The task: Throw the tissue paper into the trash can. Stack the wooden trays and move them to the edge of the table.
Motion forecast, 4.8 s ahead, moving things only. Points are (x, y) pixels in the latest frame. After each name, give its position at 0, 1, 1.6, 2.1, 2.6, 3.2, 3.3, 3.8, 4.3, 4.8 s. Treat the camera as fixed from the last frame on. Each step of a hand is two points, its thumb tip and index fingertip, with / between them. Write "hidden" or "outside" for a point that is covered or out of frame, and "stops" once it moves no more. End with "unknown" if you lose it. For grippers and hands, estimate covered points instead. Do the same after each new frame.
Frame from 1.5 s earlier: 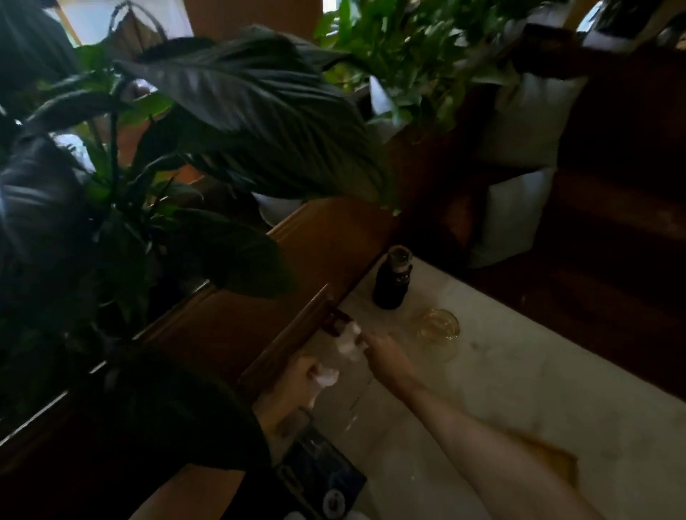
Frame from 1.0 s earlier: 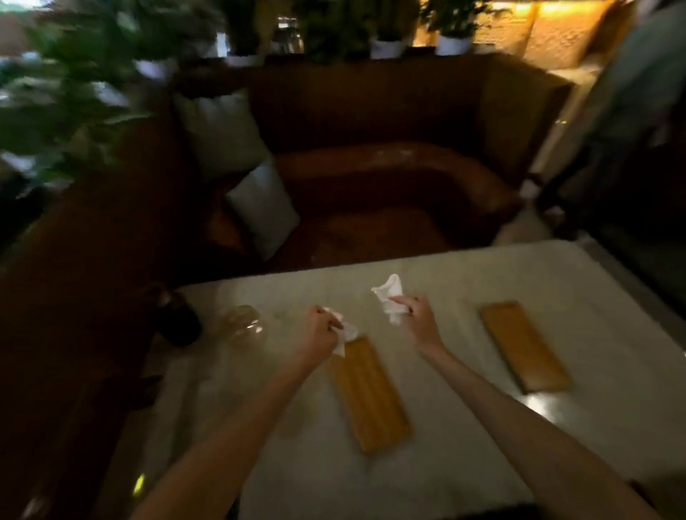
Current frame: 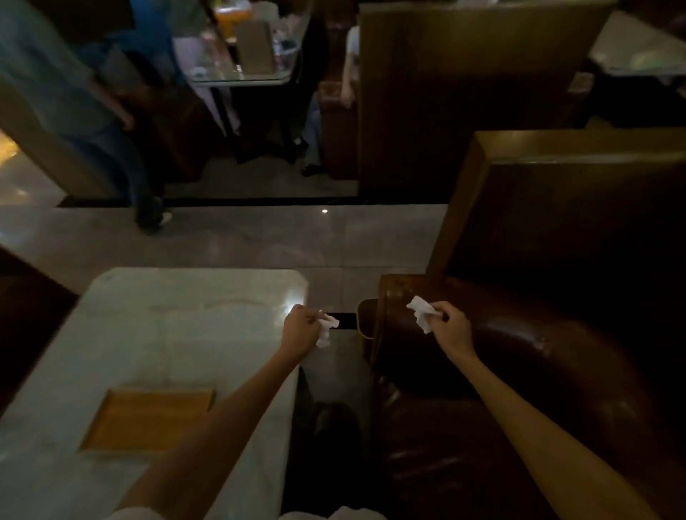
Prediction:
crumpled white tissue: (326, 327) (376, 333) (377, 342) (373, 344) (373, 344) (373, 344) (373, 344) hidden hidden hidden
crumpled white tissue: (422, 312) (399, 323) (399, 337) (392, 337) (384, 337) (384, 337) (384, 337) hidden hidden hidden
left hand: (318, 327)/(332, 325) (368, 292)/(366, 295) (373, 315)/(377, 313) (357, 271)/(357, 270) (329, 211)/(324, 203) (277, 170)/(265, 156) (259, 183)/(245, 168) (129, 311)/(94, 304) outside outside
right hand: (427, 314)/(423, 312) (387, 287)/(390, 288) (390, 311)/(392, 309) (374, 269)/(381, 258) (356, 209)/(367, 191) (312, 152)/(320, 121) (295, 161)/(302, 129) (171, 272)/(159, 237) outside outside

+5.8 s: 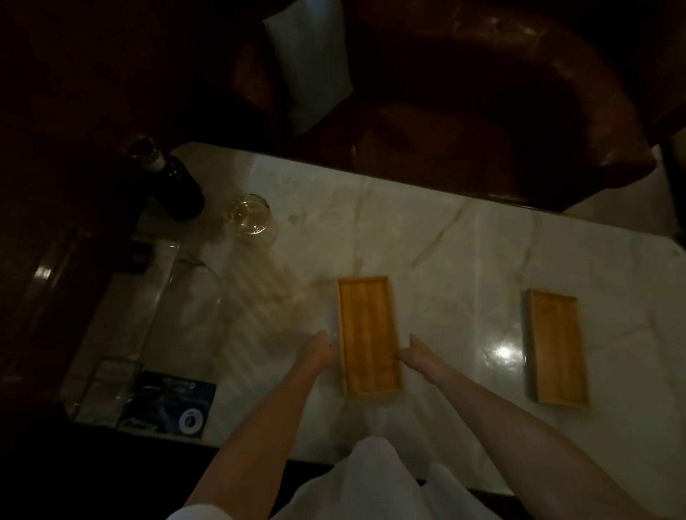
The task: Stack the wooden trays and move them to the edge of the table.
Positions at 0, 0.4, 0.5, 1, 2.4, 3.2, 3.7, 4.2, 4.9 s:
rectangular wooden tray: (369, 336) (367, 335) (367, 338) (401, 346) (575, 347) (579, 352) (583, 343) (618, 370) (502, 383)
rectangular wooden tray: (556, 347) (556, 347) (556, 347) (556, 347) hidden hidden (565, 344) (595, 368) hidden
left hand: (337, 343)/(328, 345) (352, 354)/(352, 356) (347, 352)/(348, 352) (377, 349)/(375, 350) (563, 346)/(550, 351) (572, 328)/(565, 329) (588, 307)/(554, 301) (601, 369)/(591, 348) (504, 340)/(459, 320)
right hand: (392, 350)/(413, 335) (382, 358)/(380, 340) (387, 357)/(385, 345) (423, 360)/(418, 359) (599, 362)/(589, 363) (582, 330)/(579, 333) (596, 331)/(600, 326) (636, 382)/(629, 370) (529, 333)/(518, 328)

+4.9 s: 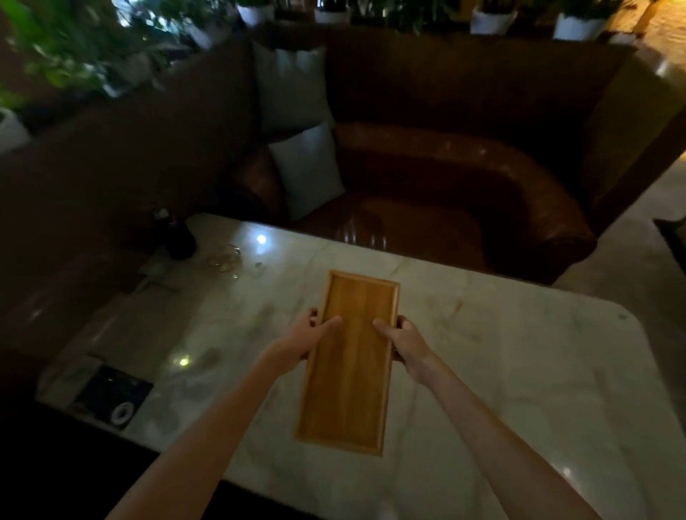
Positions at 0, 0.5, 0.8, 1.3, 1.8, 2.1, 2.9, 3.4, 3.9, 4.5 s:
rectangular wooden tray: (349, 361) (224, 347) (234, 347) (266, 331) (248, 329) (188, 309) (62, 293) (74, 297) stops
left hand: (342, 315)/(326, 311) (210, 335)/(214, 333) (220, 336)/(225, 333) (248, 319)/(255, 315) (219, 315)/(230, 321) (157, 296)/(166, 300) (51, 280)/(50, 279) (59, 292)/(66, 285) (49, 308)/(60, 300) (37, 316)/(53, 301)
right hand: (373, 319)/(374, 321) (251, 320)/(259, 321) (255, 345)/(276, 334) (287, 327)/(311, 318) (269, 321)/(291, 315) (217, 303)/(231, 293) (85, 288)/(81, 294) (89, 290)/(85, 295) (79, 312)/(84, 307) (71, 304)/(89, 297)

